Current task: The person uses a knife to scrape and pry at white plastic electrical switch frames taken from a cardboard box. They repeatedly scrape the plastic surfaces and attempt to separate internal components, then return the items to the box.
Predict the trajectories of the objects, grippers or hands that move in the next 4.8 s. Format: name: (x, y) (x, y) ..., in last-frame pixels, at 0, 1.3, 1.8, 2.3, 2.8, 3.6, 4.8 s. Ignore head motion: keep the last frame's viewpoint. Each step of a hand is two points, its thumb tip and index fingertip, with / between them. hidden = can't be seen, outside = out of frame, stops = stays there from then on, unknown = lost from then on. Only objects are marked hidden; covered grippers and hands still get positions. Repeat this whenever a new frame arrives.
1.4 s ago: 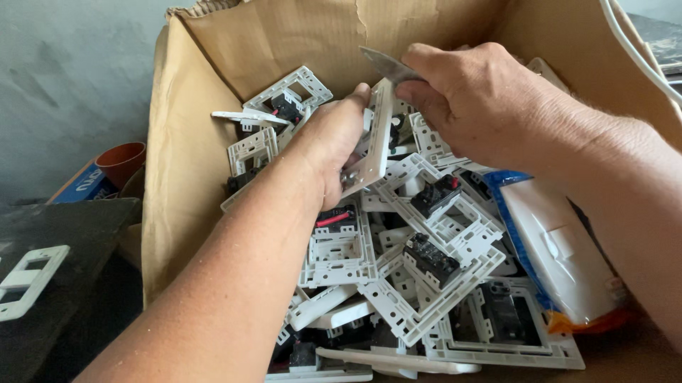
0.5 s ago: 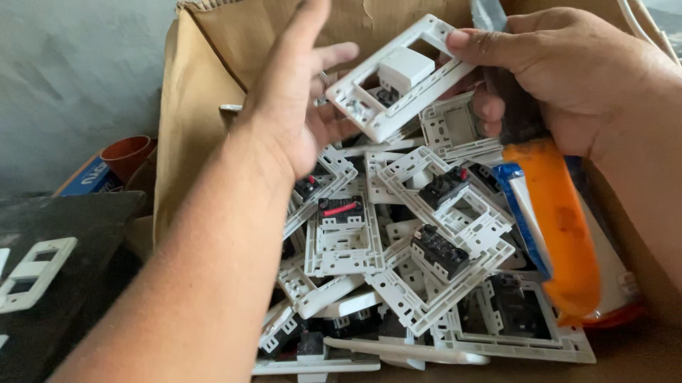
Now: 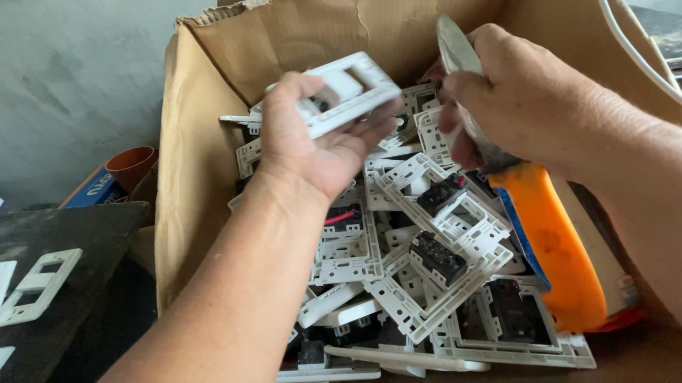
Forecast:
white plastic switch frame with rocker switch: (343, 94) (351, 36) (358, 73) (353, 84) (371, 115) (359, 103) (360, 91)
knife with orange handle: (499, 157) (486, 159) (394, 79) (376, 101) (428, 103) (393, 113) (405, 112)
left hand: (313, 80)/(356, 74) outside (314, 59)/(346, 57) (318, 80)/(355, 70) (337, 97)/(377, 95) (311, 99)/(354, 97) (308, 86)/(353, 75)
right hand: (449, 72)/(450, 90) (422, 95)/(426, 124) (392, 95)/(413, 132) (370, 111)/(371, 117) (440, 125)/(457, 145) (403, 133)/(426, 135) (397, 123)/(390, 119)

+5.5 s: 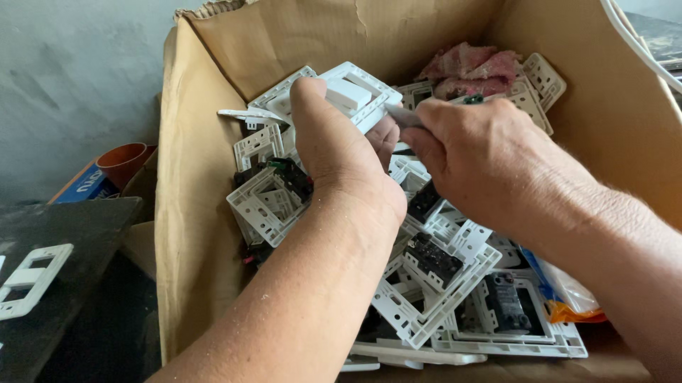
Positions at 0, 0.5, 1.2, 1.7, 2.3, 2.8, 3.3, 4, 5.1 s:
white plastic switch frame with rocker switch: (350, 98) (352, 102) (357, 97) (360, 94) (367, 95) (365, 102) (359, 113) (357, 77) (366, 109)
knife with orange handle: (404, 116) (390, 123) (393, 127) (403, 112) (385, 122) (422, 91) (412, 105) (437, 79) (393, 116)
left hand: (311, 81)/(354, 89) (312, 80)/(361, 78) (321, 78)/(364, 75) (299, 75)/(352, 77) (302, 83)/(368, 79) (300, 92)/(363, 80) (299, 109)/(359, 92) (311, 52)/(361, 49) (311, 135)/(365, 110)
right hand: (415, 137)/(436, 147) (403, 143)/(419, 139) (361, 132)/(373, 139) (401, 140)/(420, 161) (370, 143)/(371, 138) (424, 111)/(446, 122) (420, 129)/(447, 137) (414, 89)/(430, 83) (409, 148)/(411, 118)

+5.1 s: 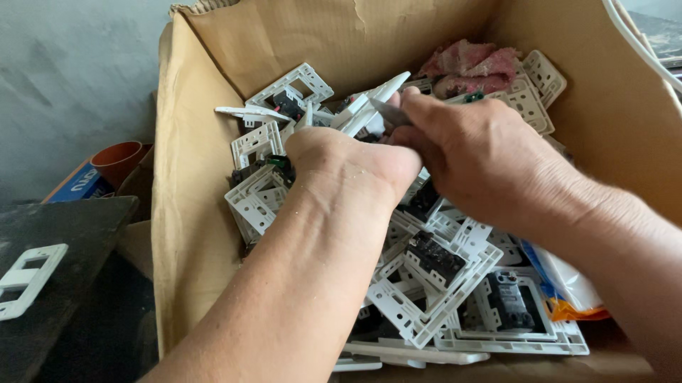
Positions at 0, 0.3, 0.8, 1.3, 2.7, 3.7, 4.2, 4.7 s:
white plastic switch frame with rocker switch: (363, 106) (369, 101) (367, 99) (364, 94) (370, 104) (374, 86) (392, 86) (377, 99)
knife with orange handle: (390, 113) (410, 86) (402, 102) (381, 125) (383, 123) (379, 122) (508, 166) (481, 182)
left hand: (308, 133)/(362, 107) (310, 134)/(362, 109) (311, 131)/(365, 110) (305, 125)/(363, 103) (303, 110)/(377, 95) (323, 98)/(395, 79) (364, 74)/(403, 80) (342, 62)/(381, 82)
right hand: (406, 144)/(408, 114) (413, 111)/(410, 93) (398, 123)/(405, 113) (398, 150)/(376, 125) (379, 141)/(389, 139) (399, 150)/(390, 136) (431, 79)/(460, 90) (411, 98)/(424, 99)

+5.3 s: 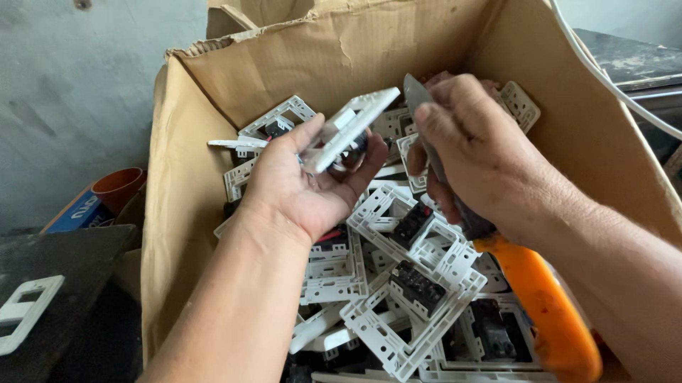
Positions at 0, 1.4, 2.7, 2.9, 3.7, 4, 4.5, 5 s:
white plastic switch frame with rocker switch: (350, 128) (358, 133) (359, 131) (360, 132) (346, 134) (346, 131) (340, 120) (360, 110)
knife with orange handle: (475, 219) (351, 164) (347, 162) (344, 170) (373, 146) (358, 150) (373, 115) (413, 83)
left hand: (321, 119)/(341, 127) (332, 145)/(347, 130) (333, 147)/(363, 137) (334, 135)/(363, 127) (314, 114)/(338, 128) (314, 115)/(337, 126) (315, 134)/(344, 117) (331, 139)/(365, 106)
right hand: (420, 106)/(415, 119) (357, 187)/(373, 177) (369, 186)/(385, 185) (349, 193)/(345, 179) (382, 159)/(405, 178) (352, 161)/(365, 170) (377, 142)/(394, 147) (410, 102)/(434, 119)

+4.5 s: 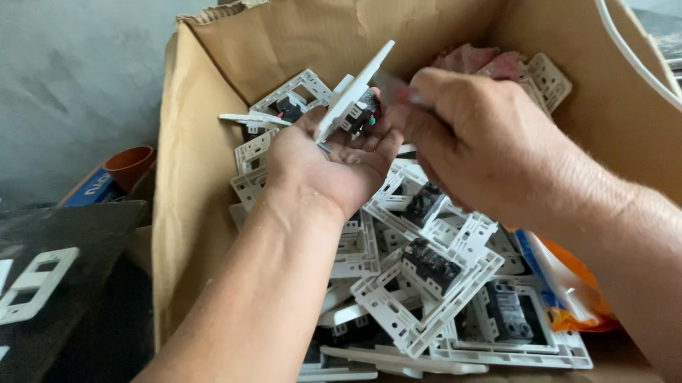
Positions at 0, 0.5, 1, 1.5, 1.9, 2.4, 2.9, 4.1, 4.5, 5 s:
white plastic switch frame with rocker switch: (353, 96) (376, 83) (378, 105) (368, 112) (371, 109) (370, 114) (370, 108) (371, 114) (374, 119) (356, 99)
knife with orange handle: (392, 86) (437, 50) (438, 50) (413, 85) (426, 64) (422, 75) (401, 96) (387, 119) (407, 94) (413, 81)
left hand: (326, 111)/(358, 93) (345, 115)/(382, 79) (342, 126)/(374, 98) (329, 135)/(367, 101) (330, 128)/(370, 99) (327, 140)/(370, 110) (334, 142)/(376, 108) (333, 137)/(366, 119) (330, 140)/(369, 117) (307, 86)/(338, 90)
right hand: (396, 116)/(414, 122) (433, 71)/(459, 91) (441, 75)/(458, 88) (415, 111)/(442, 108) (418, 73)/(442, 78) (431, 96)/(445, 105) (404, 115)/(415, 118) (402, 139)/(420, 149) (441, 124)/(442, 138) (423, 101)/(430, 108)

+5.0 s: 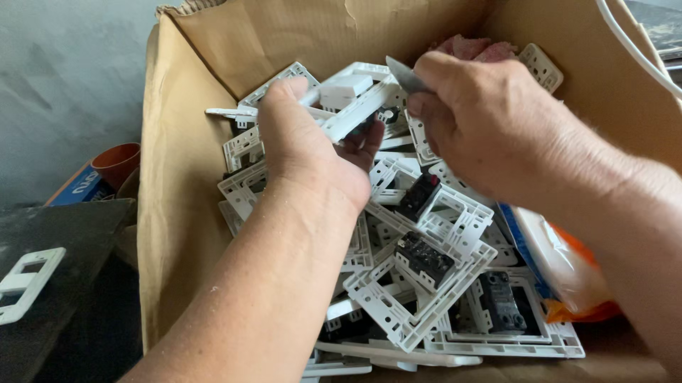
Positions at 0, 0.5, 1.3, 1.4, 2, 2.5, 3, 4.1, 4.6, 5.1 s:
white plastic switch frame with rocker switch: (350, 96) (340, 102) (348, 95) (361, 105) (359, 77) (373, 80) (369, 78) (388, 67) (402, 63) (409, 54)
knife with orange handle: (406, 77) (364, 108) (559, 280) (370, 64) (544, 254) (387, 50) (380, 70) (399, 45) (413, 43) (421, 24)
left hand: (299, 82)/(332, 87) (277, 90)/(310, 90) (301, 95)/(334, 94) (333, 86)/(347, 89) (318, 52)/(365, 59) (342, 62)/(369, 63) (352, 71)/(375, 66) (357, 69)/(403, 73) (376, 67)/(398, 69) (383, 64)/(419, 58)
right hand: (416, 96)/(424, 103) (381, 139)/(357, 108) (381, 101)/(375, 65) (390, 91)/(392, 49) (380, 94)/(389, 32) (384, 73)/(383, 19) (379, 93)/(378, 38) (399, 71)/(394, 36) (409, 57)/(404, 54) (426, 53)/(421, 34)

